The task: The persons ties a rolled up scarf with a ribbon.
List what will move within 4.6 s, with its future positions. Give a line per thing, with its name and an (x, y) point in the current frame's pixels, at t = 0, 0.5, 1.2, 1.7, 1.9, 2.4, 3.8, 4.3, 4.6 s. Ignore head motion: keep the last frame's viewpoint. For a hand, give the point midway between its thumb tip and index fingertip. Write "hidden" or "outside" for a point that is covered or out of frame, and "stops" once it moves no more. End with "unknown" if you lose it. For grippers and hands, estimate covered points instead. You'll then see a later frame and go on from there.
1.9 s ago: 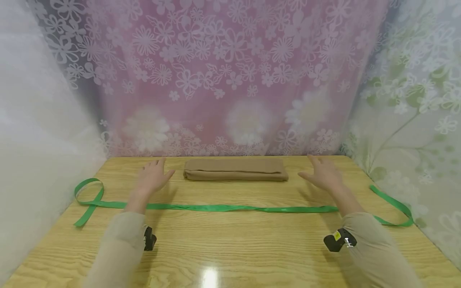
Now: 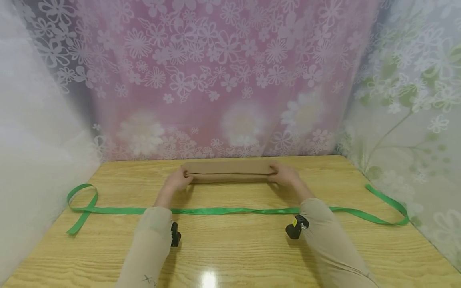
tan rolled scarf: (231, 171) (231, 171) (231, 174) (232, 174) (232, 175) (234, 177) (231, 190) (231, 194) (231, 197)
left hand: (195, 172) (198, 174) (194, 176) (195, 172) (194, 171) (198, 168) (216, 159) (224, 159) (227, 159)
right hand: (272, 170) (274, 171) (276, 170) (279, 166) (279, 167) (282, 170) (267, 187) (252, 207) (244, 217)

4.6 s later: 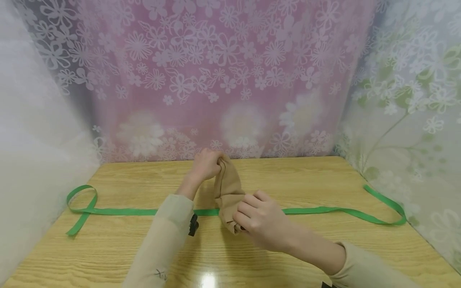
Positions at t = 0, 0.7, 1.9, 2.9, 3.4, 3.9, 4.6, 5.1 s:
tan rolled scarf: (230, 198) (230, 198) (232, 213) (232, 220) stops
green ribbon: (213, 212) (213, 212) (213, 212) (213, 212) (213, 212) (213, 212) (253, 210) (253, 207)
left hand: (226, 160) (225, 161) (226, 171) (207, 179) (207, 210) (208, 214) (211, 212) (212, 209)
right hand: (243, 217) (238, 223) (228, 266) (255, 209) (272, 209) (268, 214) (269, 211) (275, 207)

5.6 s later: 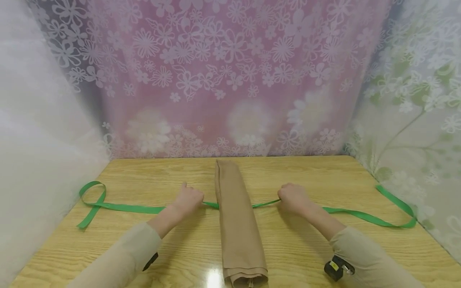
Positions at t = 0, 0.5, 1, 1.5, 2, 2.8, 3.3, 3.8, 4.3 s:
green ribbon: (256, 206) (257, 206) (257, 206) (257, 205) (257, 205) (257, 203) (256, 202) (256, 199) (255, 193)
left hand: (202, 202) (187, 197) (176, 194) (175, 192) (183, 183) (199, 168) (211, 164) (221, 164) (229, 161)
right hand: (288, 202) (301, 199) (306, 196) (307, 190) (306, 183) (296, 169) (281, 161) (269, 162) (261, 162)

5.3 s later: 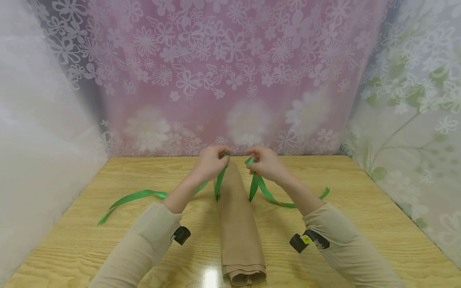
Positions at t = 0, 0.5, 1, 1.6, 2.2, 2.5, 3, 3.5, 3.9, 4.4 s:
green ribbon: (254, 186) (250, 184) (245, 183) (238, 172) (238, 173) (236, 173) (235, 175) (235, 181) (236, 183) (234, 185)
left hand: (236, 156) (237, 152) (243, 153) (244, 157) (243, 159) (240, 159) (232, 162) (229, 169) (222, 171) (208, 171)
right hand: (251, 161) (244, 161) (240, 162) (239, 164) (239, 164) (242, 164) (243, 162) (251, 163) (260, 167) (277, 168)

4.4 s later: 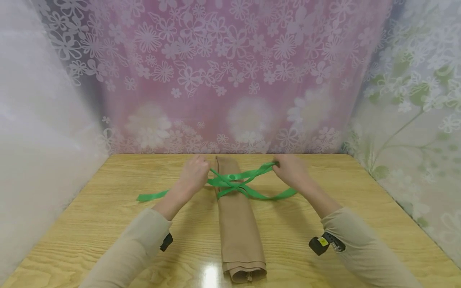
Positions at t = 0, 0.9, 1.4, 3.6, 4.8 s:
green ribbon: (235, 183) (234, 184) (234, 186) (234, 193) (232, 192)
left hand: (209, 168) (178, 166) (166, 165) (129, 190) (154, 195)
right hand: (278, 166) (303, 160) (315, 156) unknown

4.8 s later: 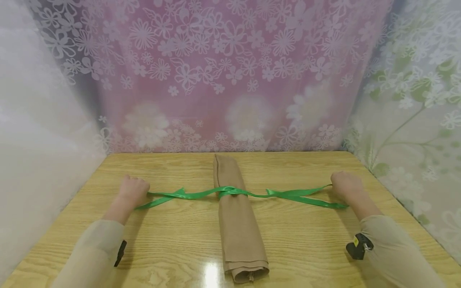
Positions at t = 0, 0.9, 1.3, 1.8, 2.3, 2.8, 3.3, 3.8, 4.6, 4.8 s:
left hand: (152, 195) (202, 195) (209, 200) (207, 197) (200, 193) (198, 192) (199, 189) (206, 172) (212, 165) (217, 166)
right hand: (339, 187) (301, 187) (277, 195) (276, 199) (285, 192) (284, 188) (282, 180) (282, 169) (277, 160) (277, 159)

